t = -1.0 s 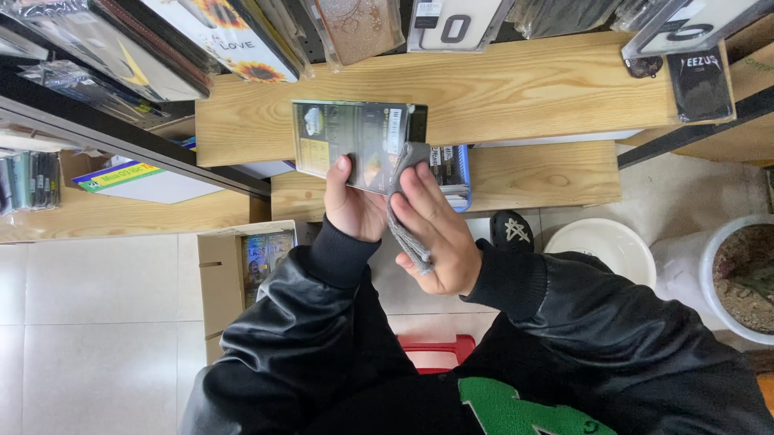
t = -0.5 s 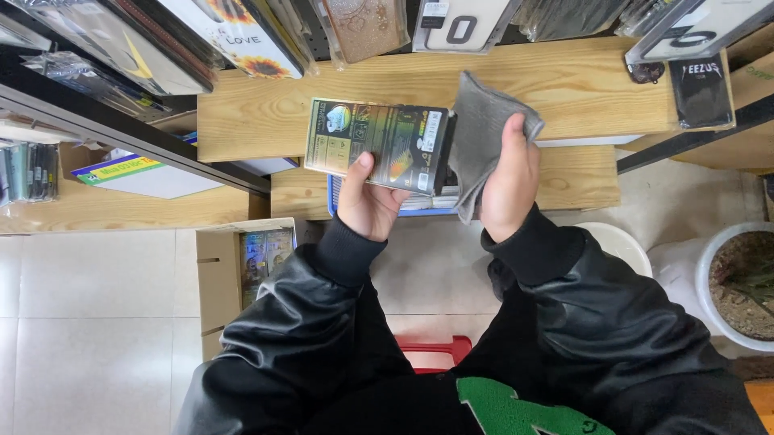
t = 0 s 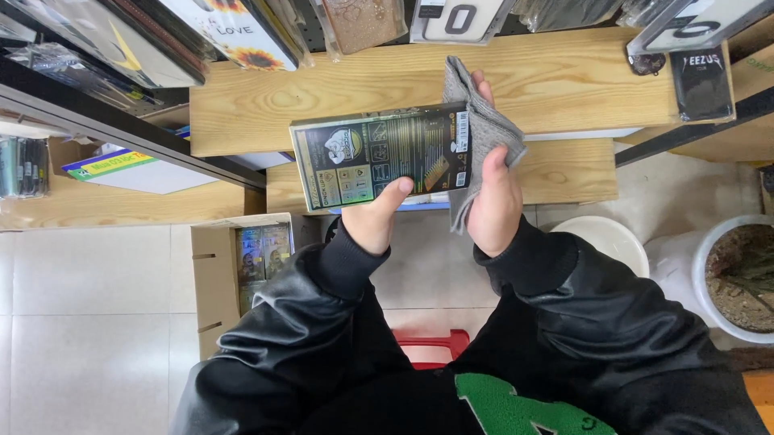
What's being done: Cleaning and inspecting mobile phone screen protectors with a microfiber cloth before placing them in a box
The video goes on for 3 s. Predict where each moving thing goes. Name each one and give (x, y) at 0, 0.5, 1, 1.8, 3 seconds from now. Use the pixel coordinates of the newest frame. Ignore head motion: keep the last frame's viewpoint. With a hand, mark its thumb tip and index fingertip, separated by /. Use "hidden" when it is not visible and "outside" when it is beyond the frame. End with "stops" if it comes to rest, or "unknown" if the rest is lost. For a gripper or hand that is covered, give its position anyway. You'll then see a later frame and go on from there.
holographic screen protector box pack: (380, 156) (322, 144) (318, 127) (411, 137) (421, 195)
gray microfiber cloth: (480, 130) (432, 180) (459, 161) (408, 192) (464, 180)
left hand: (392, 183)/(374, 158) (360, 170)/(335, 153) (304, 163)/(323, 132) (384, 171)/(433, 170) (403, 175)/(408, 147)
right hand: (502, 153)/(486, 82) (444, 181)/(431, 127) (481, 199)/(441, 137) (387, 273)/(355, 214) (486, 178)/(468, 136)

